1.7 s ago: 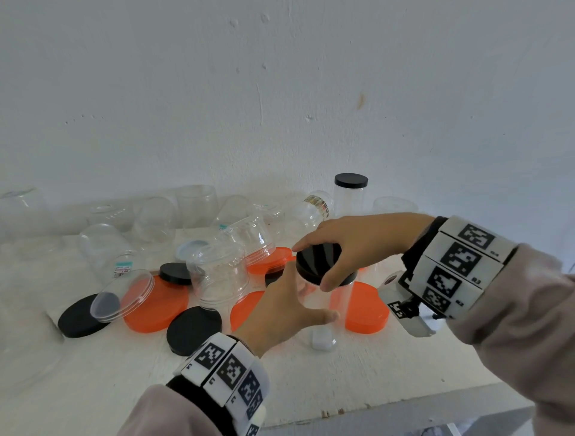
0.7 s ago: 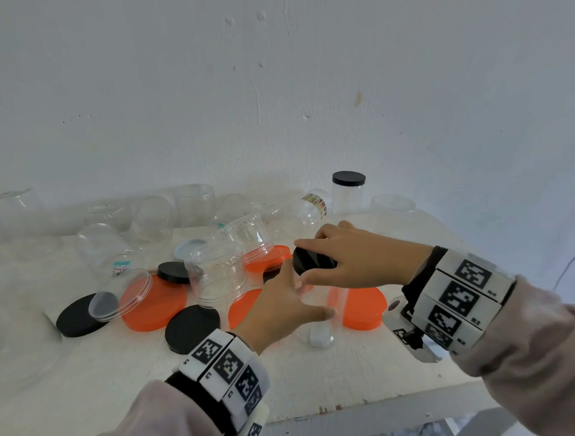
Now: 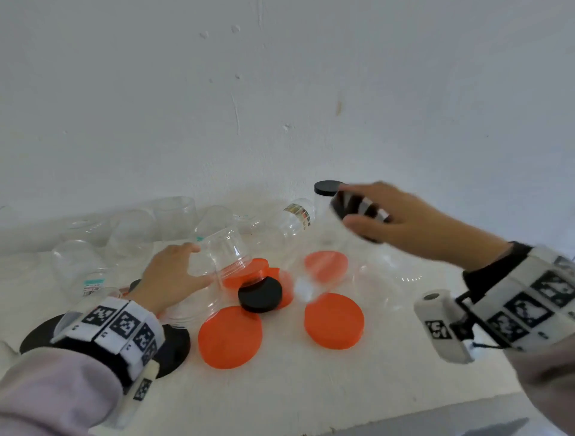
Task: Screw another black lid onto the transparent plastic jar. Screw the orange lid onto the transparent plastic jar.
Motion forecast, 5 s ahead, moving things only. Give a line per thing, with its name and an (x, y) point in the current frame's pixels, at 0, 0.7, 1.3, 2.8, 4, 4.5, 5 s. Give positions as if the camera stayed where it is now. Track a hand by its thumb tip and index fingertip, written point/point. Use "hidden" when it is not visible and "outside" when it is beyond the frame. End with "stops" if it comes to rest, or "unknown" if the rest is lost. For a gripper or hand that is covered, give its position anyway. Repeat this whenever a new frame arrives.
black screw lid: (358, 214) (434, 188) (412, 187) (405, 188) stops
tall narrow clear jar: (328, 258) (425, 208) (409, 213) (401, 214) stops
short clear plastic jar: (190, 292) (196, 289) (233, 271) (256, 273) (272, 308) (292, 324) (294, 328)
smaller orange lid: (326, 266) (326, 266) (326, 266) (319, 267) (311, 260) (308, 276) (305, 293)
left hand: (215, 278)/(199, 248) (226, 286)/(185, 256) (251, 254)/(208, 235) (253, 276)/(238, 260) (273, 349)/(266, 290) (295, 362)/(277, 292) (304, 357)/(291, 299)
right hand: (344, 216)/(332, 196) (422, 202)/(432, 180) (402, 198)/(414, 190) (304, 272)/(313, 250) (296, 282)/(306, 237) (295, 296)/(291, 252) (282, 306)/(276, 265)

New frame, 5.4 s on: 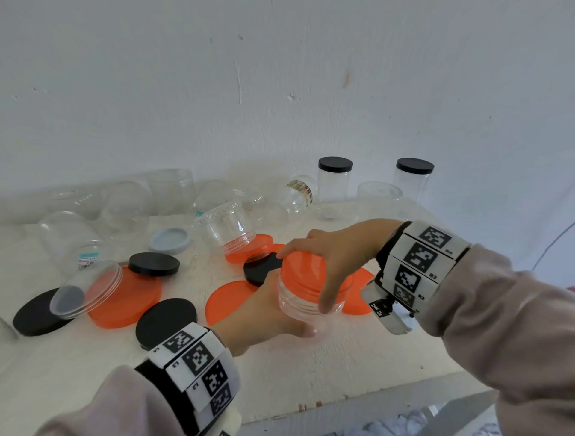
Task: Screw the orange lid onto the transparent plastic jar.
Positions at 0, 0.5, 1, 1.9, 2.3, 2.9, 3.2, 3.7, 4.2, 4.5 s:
smaller orange lid: (314, 277) (308, 280) (305, 283) (307, 284) (307, 283) (307, 282) (309, 282) (306, 283) stops
left hand: (314, 333)/(309, 279) (312, 329)/(300, 266) (309, 326)/(289, 260) (309, 326)/(289, 267) (309, 327)/(288, 265) (310, 326)/(287, 266) (310, 325)/(290, 267) stops
right hand: (317, 313)/(275, 257) (315, 317)/(267, 259) (319, 309)/(269, 262) (296, 314)/(275, 259) (303, 314)/(272, 256) (297, 310)/(273, 256) (286, 304)/(281, 251) (288, 307)/(276, 252) (280, 299)/(287, 249) (279, 298)/(292, 252)

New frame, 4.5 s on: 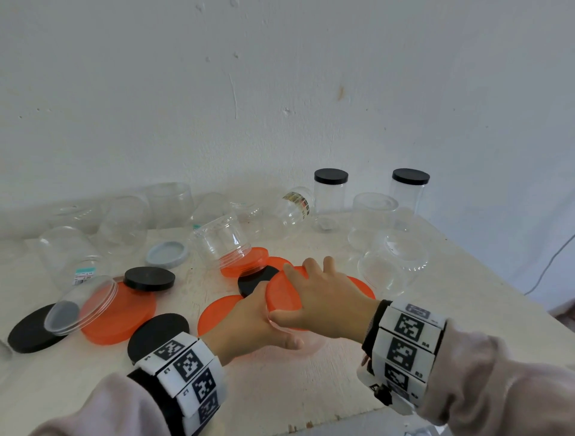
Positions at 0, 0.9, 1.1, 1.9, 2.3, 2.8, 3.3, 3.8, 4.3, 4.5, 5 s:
short clear plastic jar: (296, 334) (310, 251) (316, 249) (306, 246) stops
smaller orange lid: (296, 296) (309, 226) (316, 223) (305, 225) stops
wide clear plastic jar: (393, 262) (393, 262) (393, 262) (394, 250) (394, 239) (379, 254) (321, 287) (302, 321) (301, 333) stops
wide orange lid: (358, 289) (358, 289) (358, 289) (358, 289) (361, 294) (336, 265) (291, 249) (290, 289) (302, 293) stops
left hand: (305, 344)/(286, 279) (322, 263)/(292, 216) (326, 252)/(298, 211) (322, 250)/(291, 206) (370, 333)/(346, 275) (347, 269)/(318, 271) (296, 246)/(287, 253) (302, 303)/(286, 258) (316, 316)/(290, 258) (320, 315)/(293, 257) (318, 324)/(292, 258)
right hand: (270, 314)/(285, 266) (374, 259)/(373, 225) (378, 271)/(370, 228) (386, 272)/(372, 220) (391, 254)/(397, 209) (379, 259)/(391, 231) (323, 305)/(336, 274) (301, 361)/(312, 285) (302, 351)/(308, 281) stops

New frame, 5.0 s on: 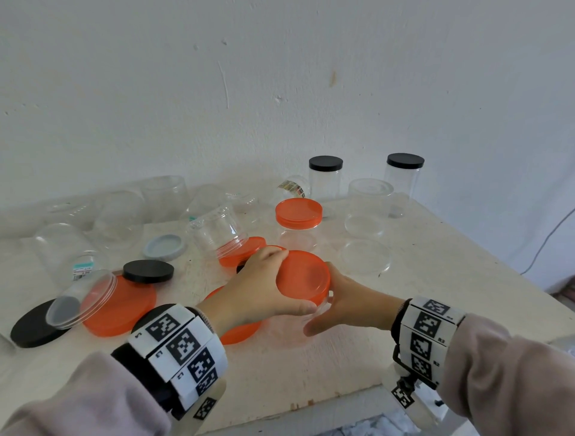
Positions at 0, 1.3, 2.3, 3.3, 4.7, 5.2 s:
left hand: (317, 306)/(290, 244) (303, 323)/(281, 262) (303, 322)/(281, 260) (304, 321)/(283, 265) stops
right hand: (301, 332)/(303, 266) (299, 309)/(266, 255) (290, 308)/(263, 264) (280, 302)/(266, 259) (294, 313)/(266, 265) (290, 310)/(268, 261)

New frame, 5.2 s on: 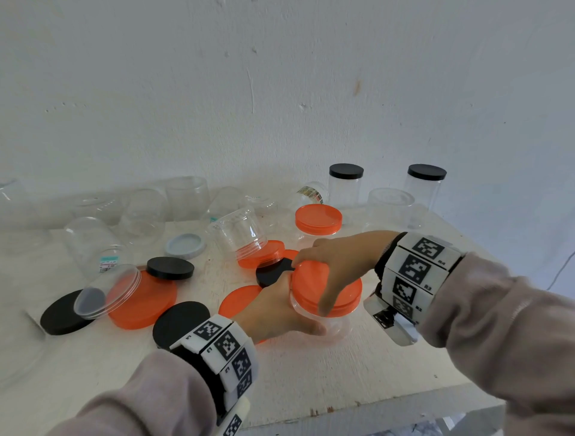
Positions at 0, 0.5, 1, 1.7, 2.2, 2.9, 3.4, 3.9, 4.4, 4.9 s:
wide clear plastic jar: (323, 320) (323, 321) (323, 323) (325, 322) (333, 313) (358, 265) hidden hidden hidden (307, 265)
wide orange lid: (325, 288) (326, 288) (326, 289) (322, 287) (324, 283) (346, 245) (362, 243) stops
wide clear plastic jar: (239, 234) (239, 234) (239, 234) (239, 234) (239, 234) (239, 234) (236, 234) (236, 236) (244, 235) (252, 262)
wide orange lid: (245, 311) (245, 311) (245, 311) (245, 311) (245, 311) (255, 310) (236, 287) (198, 274) (178, 252) (178, 261)
left hand: (327, 330)/(304, 270) (327, 330)/(304, 271) (328, 331)/(305, 271) (329, 331)/(312, 275) (328, 325)/(309, 268) (273, 342)/(254, 285) (256, 307)/(232, 267) (213, 270)/(197, 254) (176, 239)/(175, 235) (177, 245)/(179, 241)
right hand: (313, 314)/(290, 265) (310, 312)/(291, 264) (310, 313)/(289, 262) (299, 301)/(303, 256) (303, 297)/(300, 252) (326, 258)/(326, 228) (233, 227)/(242, 201) (219, 239)/(235, 214) (228, 250)/(252, 204) (235, 272)/(257, 229)

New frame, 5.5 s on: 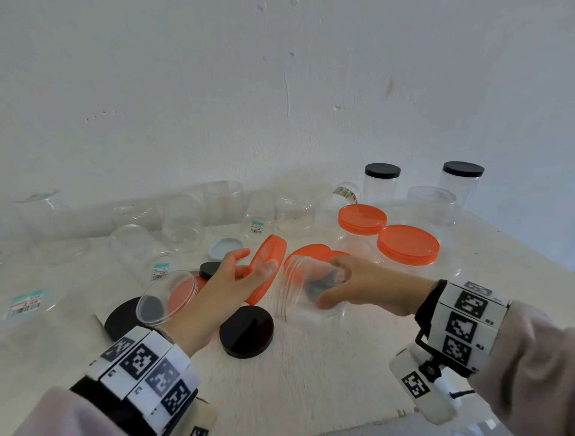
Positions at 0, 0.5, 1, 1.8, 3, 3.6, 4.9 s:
wide clear plastic jar: (312, 289) (322, 303) (315, 314) (311, 329) (305, 327) (307, 327) (310, 331)
wide orange lid: (265, 269) (281, 269) (301, 279) (315, 292) (307, 295) stops
left hand: (270, 255)/(253, 242) (290, 259)/(267, 239) (322, 291)/(285, 242) (328, 331)/(288, 244) (310, 337)/(289, 279) (311, 339)/(292, 285) (312, 341)/(293, 285)
right hand: (314, 308)/(316, 275) (345, 339)/(323, 278) (335, 339)/(310, 281) (328, 336)/(315, 266) (317, 322)/(272, 272) (289, 322)/(277, 267) (302, 331)/(276, 271)

